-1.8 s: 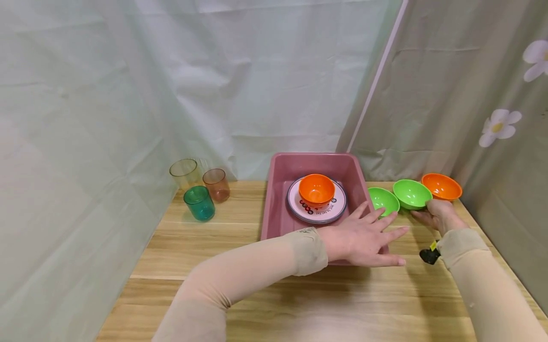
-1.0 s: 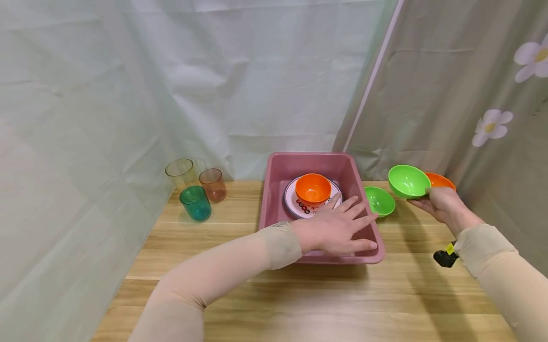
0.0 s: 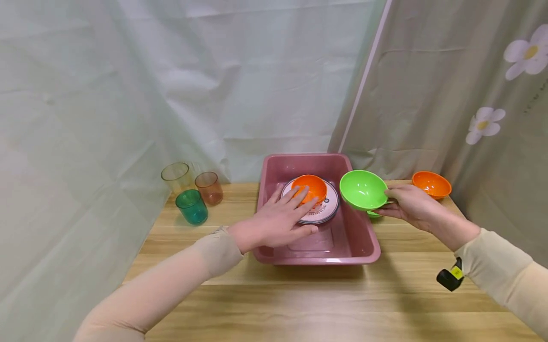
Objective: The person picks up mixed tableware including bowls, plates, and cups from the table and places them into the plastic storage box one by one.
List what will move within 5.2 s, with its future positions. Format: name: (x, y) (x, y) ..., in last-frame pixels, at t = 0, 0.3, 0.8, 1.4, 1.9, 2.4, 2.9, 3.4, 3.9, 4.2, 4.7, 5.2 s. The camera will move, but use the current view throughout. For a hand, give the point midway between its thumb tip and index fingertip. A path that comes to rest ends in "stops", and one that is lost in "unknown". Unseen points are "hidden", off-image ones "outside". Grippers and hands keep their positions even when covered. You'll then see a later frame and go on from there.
green plastic bowl: (364, 190) (343, 198) (321, 213) (317, 213) (317, 215) (312, 201) (310, 183) (307, 181) (307, 184) (308, 186) stops
left hand: (308, 214) (287, 210) (268, 208) (288, 213) (291, 214) (286, 200) (286, 181) (285, 177) (282, 188) (283, 184) (282, 186) (285, 179)
right hand: (370, 190) (351, 198) (330, 208) (326, 208) (326, 210) (328, 208) (327, 209) (324, 219) (321, 223) (320, 224) stops

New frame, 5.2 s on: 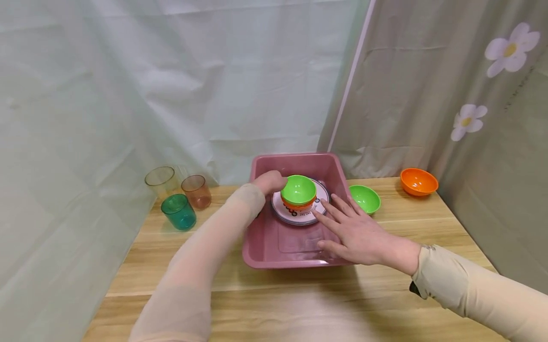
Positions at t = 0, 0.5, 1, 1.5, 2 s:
left hand: (274, 181) (278, 175) (279, 205) (276, 240) (305, 243)
right hand: (307, 229) (309, 228) (316, 227) (322, 231) (352, 209)

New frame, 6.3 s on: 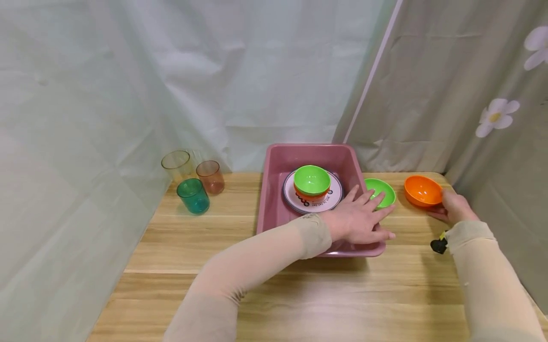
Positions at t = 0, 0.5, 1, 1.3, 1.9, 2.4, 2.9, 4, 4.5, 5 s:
orange plastic bowl: (424, 192) (425, 187) (426, 182) (417, 178) (388, 178) (349, 191) (330, 200) (324, 200) (315, 188) (305, 172)
left hand: (389, 221) (383, 221) (370, 213) (352, 204) (309, 197) (285, 210) (284, 199) (297, 193) (288, 183) (280, 169)

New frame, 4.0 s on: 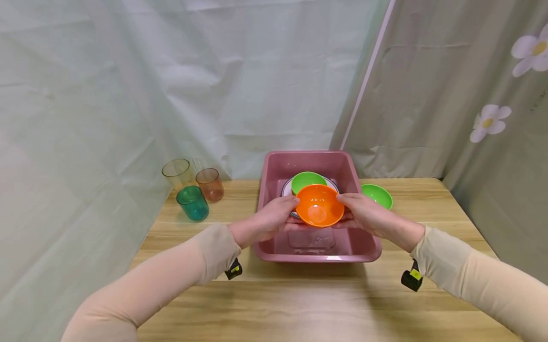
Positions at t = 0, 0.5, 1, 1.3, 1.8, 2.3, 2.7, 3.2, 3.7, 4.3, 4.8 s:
orange plastic bowl: (319, 206) (310, 194) (301, 178) (302, 175) (307, 173) (310, 181) stops
left hand: (294, 199) (284, 189) (277, 175) (280, 171) (282, 169) (285, 178) (284, 181) (284, 184) (288, 165) (284, 215) (277, 228)
right hand: (324, 200) (331, 196) (329, 208) (324, 220) (321, 225) unknown

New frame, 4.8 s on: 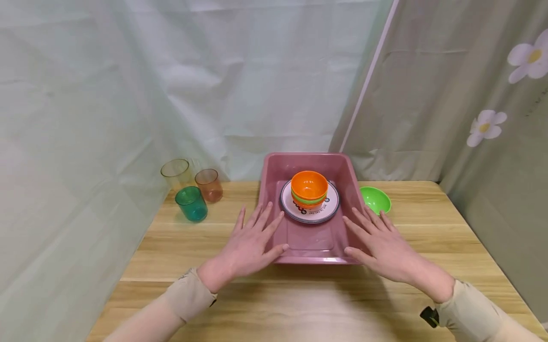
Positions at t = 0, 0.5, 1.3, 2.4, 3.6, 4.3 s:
green plastic bowl: (376, 199) (376, 199) (376, 199) (374, 202) (377, 203) (389, 202)
left hand: (277, 229) (287, 236) (338, 256) (362, 243) unknown
right hand: (337, 234) (355, 208) (387, 194) (378, 207) (382, 208) (397, 206)

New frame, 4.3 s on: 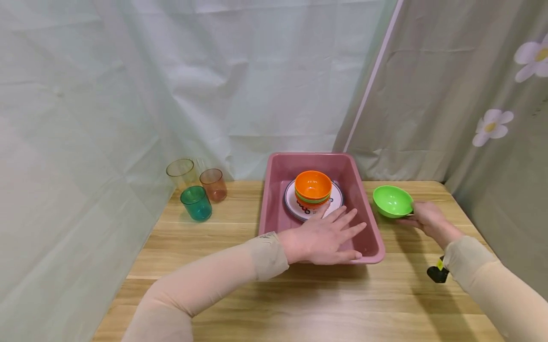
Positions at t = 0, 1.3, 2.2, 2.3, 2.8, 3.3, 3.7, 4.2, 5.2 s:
green plastic bowl: (393, 201) (348, 202) (325, 208) (323, 208) (322, 209) (320, 209) (319, 205) (310, 190) hidden
left hand: (355, 240) (291, 213) (294, 205) (296, 204) (296, 202) (295, 203) (293, 199) (285, 186) unknown
right hand: (402, 206) (355, 196) (331, 200) stops

